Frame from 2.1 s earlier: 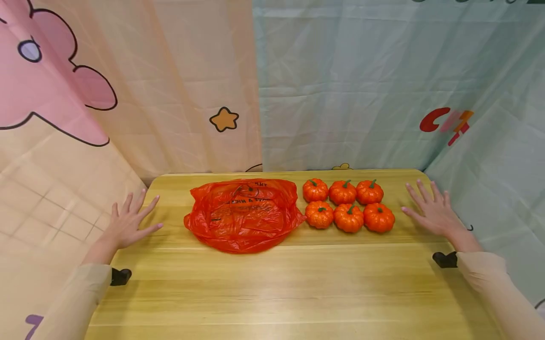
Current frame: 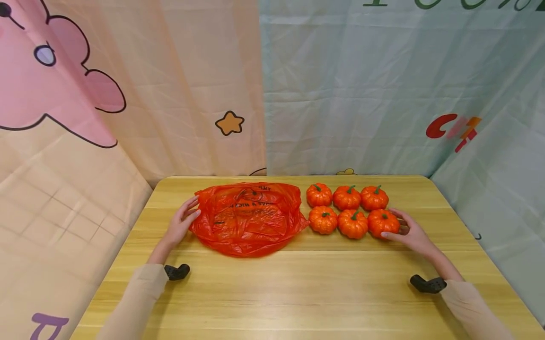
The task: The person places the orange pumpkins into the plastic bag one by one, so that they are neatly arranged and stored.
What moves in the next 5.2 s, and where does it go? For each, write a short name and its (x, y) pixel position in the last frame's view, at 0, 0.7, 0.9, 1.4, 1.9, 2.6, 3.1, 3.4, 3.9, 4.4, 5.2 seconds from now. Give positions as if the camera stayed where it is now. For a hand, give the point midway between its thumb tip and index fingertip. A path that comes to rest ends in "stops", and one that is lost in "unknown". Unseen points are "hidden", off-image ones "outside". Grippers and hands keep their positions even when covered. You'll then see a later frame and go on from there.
small orange pumpkin: (383, 224) (383, 223) (384, 224) (386, 224) (394, 214) (374, 203) (340, 205) (318, 205) (290, 208) (267, 206) (241, 199)
right hand: (387, 221) (386, 222) (385, 222) (388, 221) (397, 212) (377, 202) (339, 203) (319, 203) (288, 207) (264, 205) (236, 197)

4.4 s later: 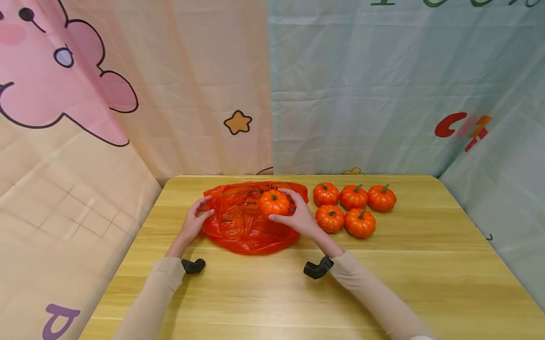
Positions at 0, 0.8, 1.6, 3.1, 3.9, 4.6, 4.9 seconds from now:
small orange pumpkin: (274, 204) (248, 197) (233, 199) stops
right hand: (272, 203) (244, 195) (230, 197) (236, 196) (261, 190) (295, 192) (309, 194)

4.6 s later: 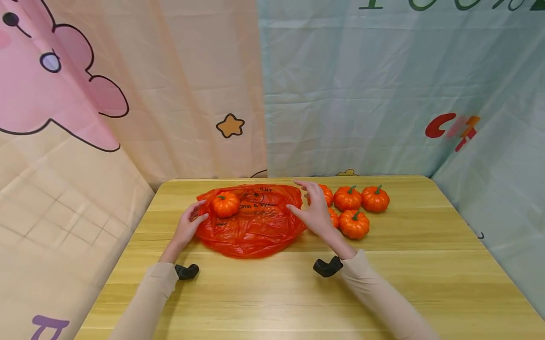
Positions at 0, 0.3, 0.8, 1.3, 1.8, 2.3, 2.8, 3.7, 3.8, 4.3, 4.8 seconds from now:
right hand: (288, 194) (303, 196) (330, 199) (361, 202) (386, 205) (387, 201) (382, 195) (377, 195) (377, 195) (379, 196) (385, 197)

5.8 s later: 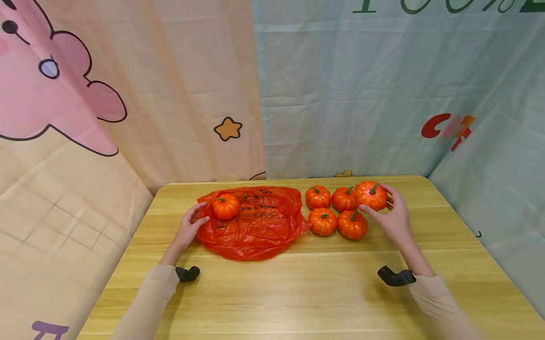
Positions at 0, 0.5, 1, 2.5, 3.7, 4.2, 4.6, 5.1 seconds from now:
small orange pumpkin: (370, 196) (344, 196) (313, 198) (260, 204) (254, 205) stops
right hand: (371, 195) (343, 195) (312, 197) (257, 203) stops

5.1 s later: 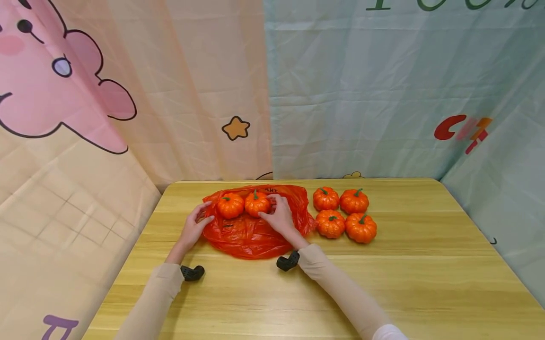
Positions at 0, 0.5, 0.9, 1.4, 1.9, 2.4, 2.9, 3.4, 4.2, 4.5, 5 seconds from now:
small orange pumpkin: (361, 228) (361, 228) (361, 228) (361, 228) (361, 228) (361, 228) (361, 228) (362, 228) (364, 227) (366, 223) (352, 212)
right hand: (261, 206) (268, 206) (282, 204) (303, 204) (332, 208) (358, 216) (367, 225) (363, 226) (366, 226) (368, 222) (352, 213)

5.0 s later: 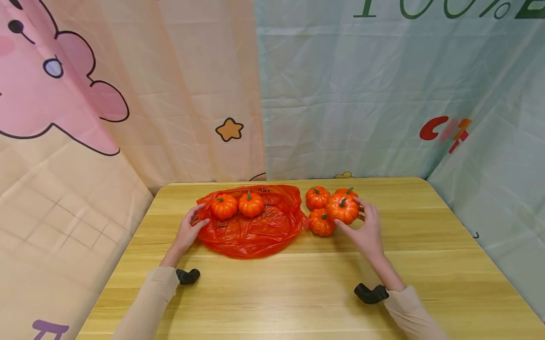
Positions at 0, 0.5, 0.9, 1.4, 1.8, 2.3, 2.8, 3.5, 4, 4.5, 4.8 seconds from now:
small orange pumpkin: (343, 209) (309, 202) (288, 198) (277, 195) (275, 197) (276, 200) (276, 203) stops
right hand: (344, 210) (310, 204) (288, 198) (277, 194) (275, 196) (275, 200) (275, 203) (276, 204) (276, 203) (284, 198) (300, 192)

